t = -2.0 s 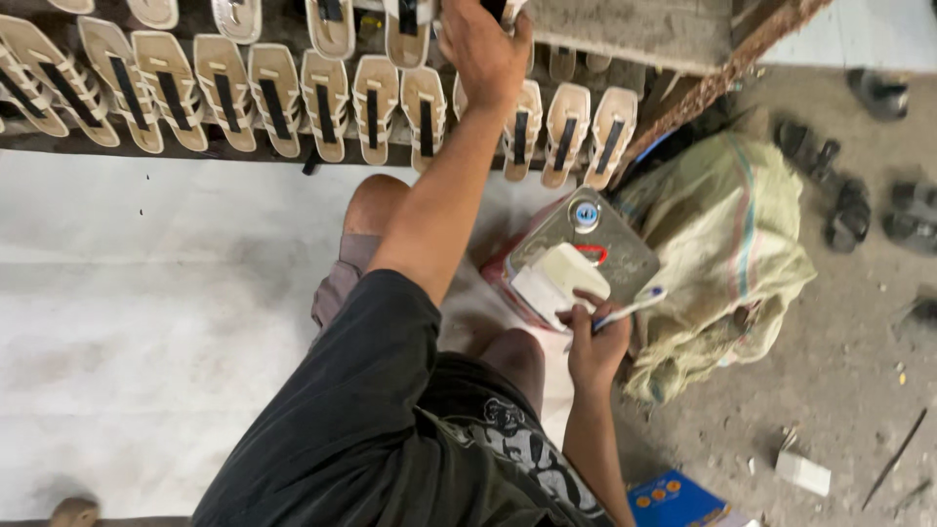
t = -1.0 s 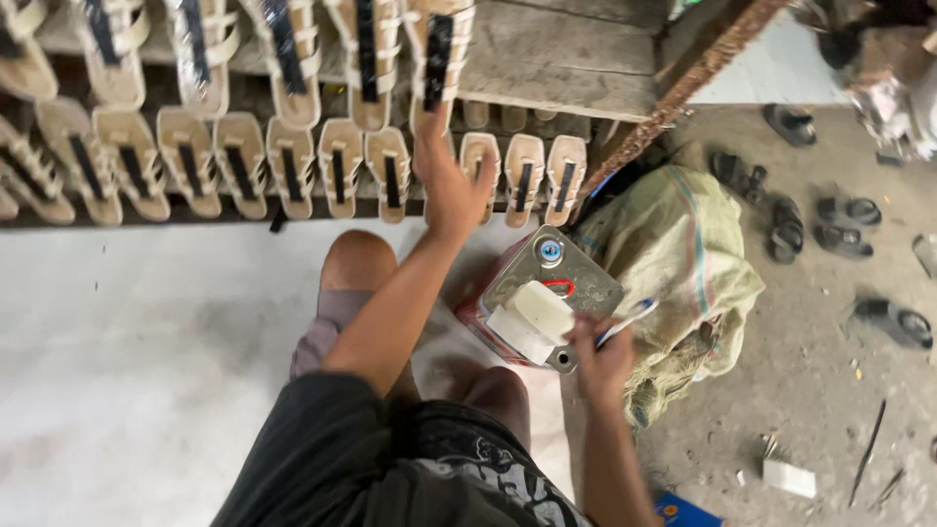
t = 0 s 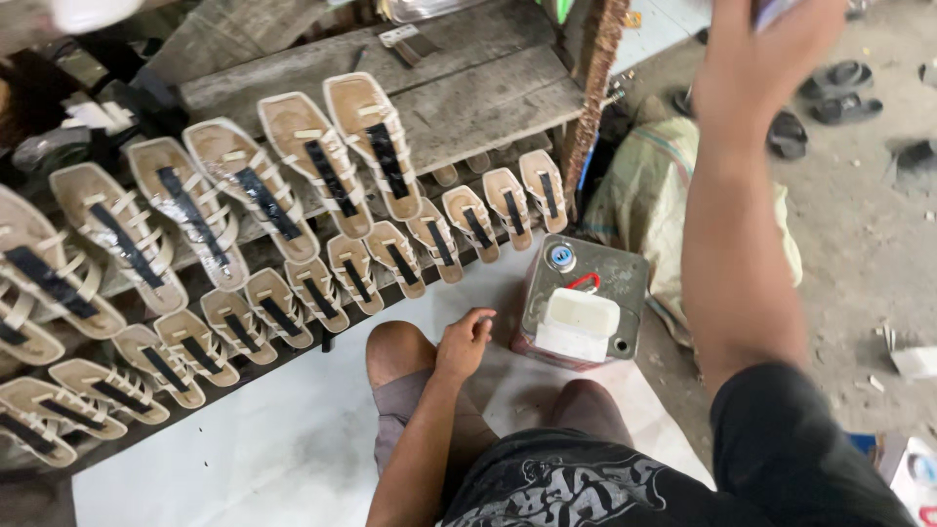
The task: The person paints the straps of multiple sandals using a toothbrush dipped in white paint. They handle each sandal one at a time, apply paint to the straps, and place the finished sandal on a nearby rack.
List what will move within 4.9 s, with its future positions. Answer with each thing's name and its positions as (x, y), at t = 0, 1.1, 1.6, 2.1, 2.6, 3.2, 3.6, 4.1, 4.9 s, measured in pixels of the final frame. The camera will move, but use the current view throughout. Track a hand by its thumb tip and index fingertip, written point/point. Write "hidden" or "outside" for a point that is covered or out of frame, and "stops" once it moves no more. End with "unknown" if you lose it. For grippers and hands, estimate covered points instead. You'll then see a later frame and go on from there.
white and blue toothbrush: (770, 12) (609, 424) (663, 503) (678, 499) (683, 345) (677, 339) (672, 335) (635, 416) (641, 421)
white strappy sandal with black strip: hidden (522, 402) (585, 436) (587, 440) (569, 427) (543, 407) (533, 381) (578, 370) (585, 377)
left hand: (487, 321)/(490, 313) (499, 408)/(486, 351) (559, 422)/(575, 373) (565, 434)/(577, 378) (549, 434)/(539, 388) (564, 430)/(520, 384) (559, 412)/(509, 367) (599, 436)/(584, 406) (606, 451)/(591, 417)
right hand: outside/(754, 6) (580, 426)/(600, 431) (633, 489)/(652, 505) (646, 492)/(663, 506) (692, 363)/(697, 351) (624, 312)/(618, 306) (679, 338)/(673, 331) (640, 421)/(638, 409) (642, 423)/(641, 414)

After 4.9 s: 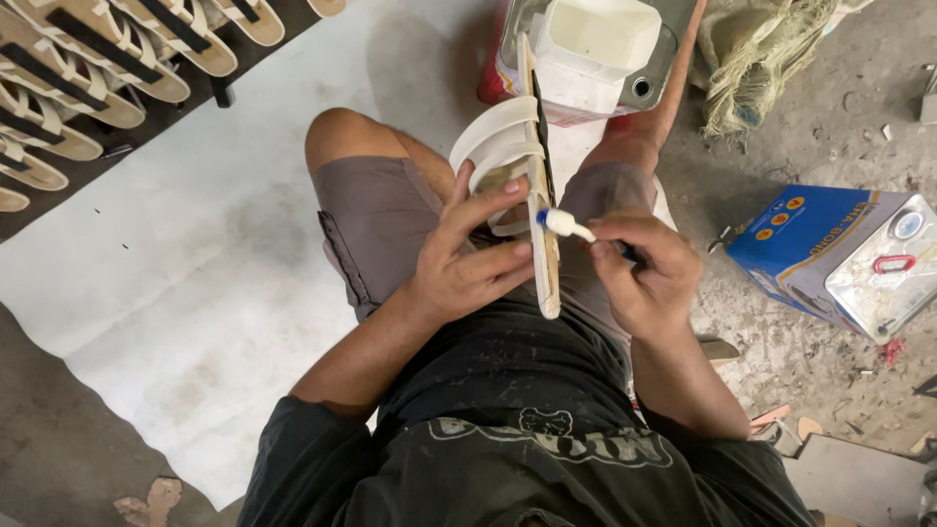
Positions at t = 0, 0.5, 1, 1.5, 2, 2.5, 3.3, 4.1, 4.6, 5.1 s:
white and blue toothbrush: (597, 239) (606, 264) (606, 247) (613, 259) (615, 246) (610, 251) (614, 206) (627, 32) (590, 221) (594, 234)
white strappy sandal with black strip: (533, 176) (533, 183) (549, 244) (553, 236) (545, 257) (532, 256) (521, 282) (502, 258) (529, 254) (526, 260)
left hand: (543, 269)/(527, 246) (547, 270)/(524, 222) (556, 312)/(532, 218) (562, 308)/(530, 182) (519, 273)/(534, 158) (502, 268)/(527, 158) (462, 238)/(546, 179) (447, 183)/(517, 204) (494, 212)/(500, 150) (493, 225)/(503, 156)
right hand: (599, 241)/(600, 229) (600, 267)/(606, 252) (603, 251)/(613, 239) (605, 260)/(617, 249) (606, 246)/(618, 238) (610, 245)/(616, 238) (610, 212)/(612, 202) (638, 35)/(638, 31) (592, 223)/(591, 206) (601, 236)/(598, 222)

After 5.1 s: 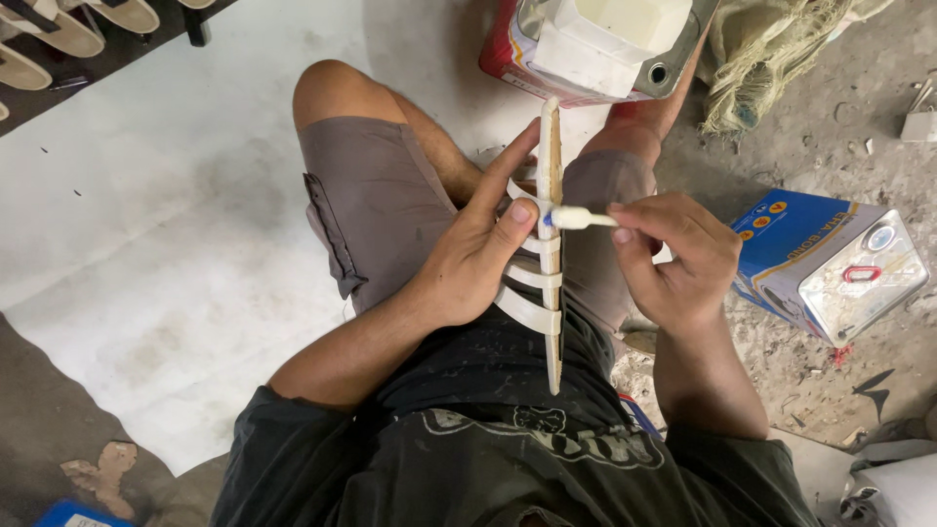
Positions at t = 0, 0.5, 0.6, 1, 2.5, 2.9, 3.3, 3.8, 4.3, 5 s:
white and blue toothbrush: (616, 221) (622, 224) (623, 234) (632, 221) (683, 64) (690, 7) (637, 174) (618, 225) (630, 239) (630, 264)
white strappy sandal with black strip: (549, 246) (555, 251) (553, 246) (554, 244) (531, 240) (519, 203) (527, 184) (542, 208) (542, 209) (533, 187)
left hand: (522, 206)/(530, 128) (529, 214)/(534, 132) (527, 210)/(532, 128) (528, 218)/(533, 135) (465, 170)/(543, 162) (480, 180)/(494, 120) (516, 203)/(473, 89) (535, 226)/(490, 106) (532, 229)/(490, 107) (549, 295)/(466, 107)
right hand: (622, 224)/(623, 209) (627, 222)/(631, 216) (625, 229)/(627, 220) (637, 224)/(640, 214) (674, 78)/(671, 66) (660, 12)/(661, 4) (642, 177)/(637, 158) (617, 227)/(617, 215) (635, 233)/(634, 220) (632, 256)/(639, 247)

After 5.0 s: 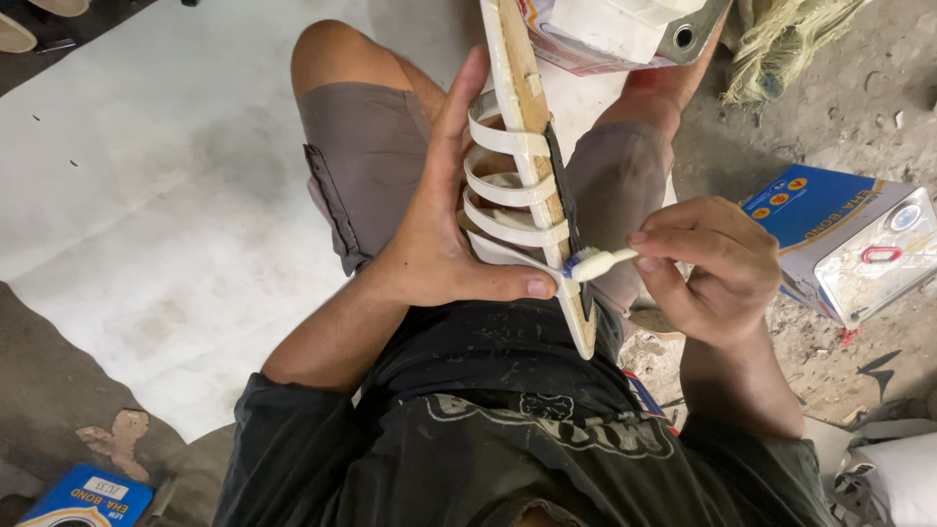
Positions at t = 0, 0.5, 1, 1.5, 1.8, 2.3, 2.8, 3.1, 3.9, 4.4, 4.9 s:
white and blue toothbrush: (637, 252) (638, 267) (642, 258) (649, 261) (634, 297) (683, 54) outside (693, 86) (617, 227) (648, 175) (660, 167)
white strappy sandal with black strip: (536, 168) (518, 163) (512, 155) (508, 144) (526, 139) (547, 121) (512, 125) (522, 116) (551, 121) (581, 182) (589, 212)
left hand: (550, 284)/(465, 77) (535, 249)/(436, 52) (533, 240)/(429, 49) (527, 214)/(419, 39) (515, 155)/(459, 68) (555, 164)/(520, 72) (528, 158)/(492, 78) (515, 158)/(500, 139) (546, 172)/(542, 157) (564, 221)/(567, 131) (571, 231)/(584, 123)
right hand: (640, 243)/(648, 234) (638, 259)/(648, 252) (645, 249)/(652, 243) (654, 253)/(662, 247) (605, 270)/(646, 243) (686, 86)/(697, 56) outside (725, 105)/(716, 85) (616, 231)/(622, 217) (650, 179)/(657, 162) (656, 171)/(665, 153)

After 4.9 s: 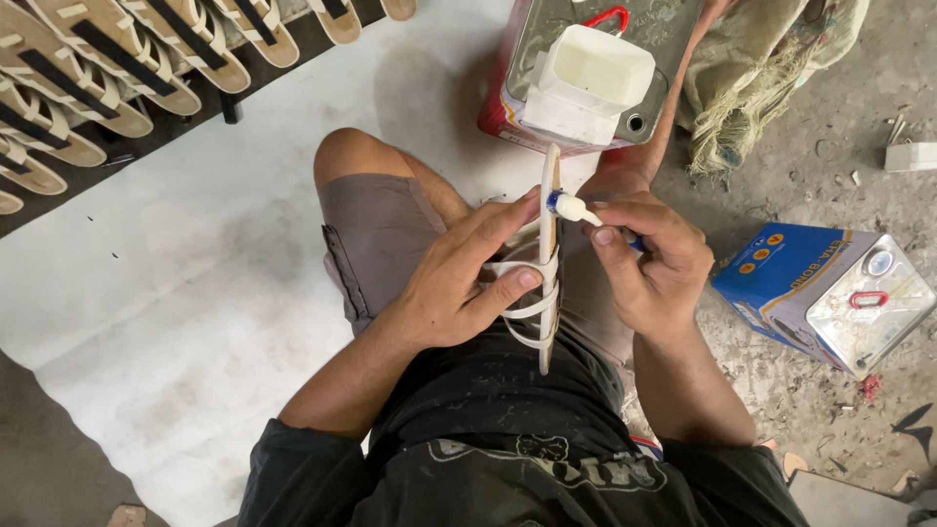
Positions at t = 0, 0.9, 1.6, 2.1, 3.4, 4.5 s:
white and blue toothbrush: (603, 224) (598, 254) (599, 259) (653, 121) (580, 258) (589, 278)
white strappy sandal with black strip: (546, 261) (532, 273) (533, 261) (517, 251) (514, 235) (520, 233)
left hand: (533, 277)/(534, 193) (513, 244)/(510, 153) (510, 245)/(495, 161) (479, 200)/(492, 164) (504, 258)/(479, 174) (511, 271)/(479, 190)
right hand: (601, 228)/(605, 213) (601, 250)/(601, 246) (599, 253)/(602, 250) (660, 131)/(656, 118) (580, 260)/(579, 249) (588, 280)/(590, 270)

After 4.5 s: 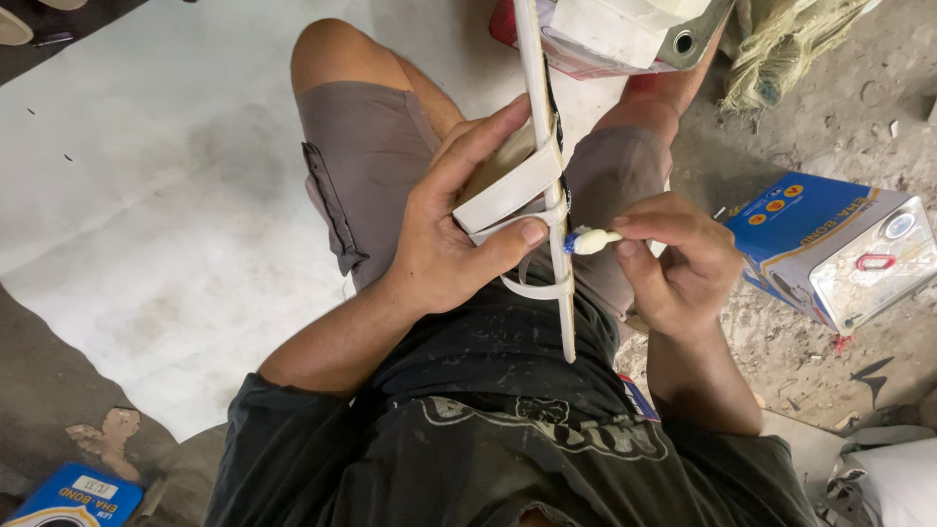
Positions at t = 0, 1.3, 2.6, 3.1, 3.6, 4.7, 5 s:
white and blue toothbrush: (624, 236) (773, 82) (664, 134) (668, 133) (665, 136) (680, 86) outside
white strappy sandal with black strip: (546, 176) (570, 147) hidden outside outside hidden hidden
white strappy sandal with black strip: hidden hidden hidden hidden hidden (551, 113) (529, 116)
left hand: (539, 226)/(510, 120) (573, 223)/(569, 155) unknown
right hand: (622, 238)/(626, 227) (716, 133)/(704, 121) (632, 123)/(644, 133) (631, 128)/(640, 135) (640, 117)/(646, 128) (649, 118)/(688, 89) outside

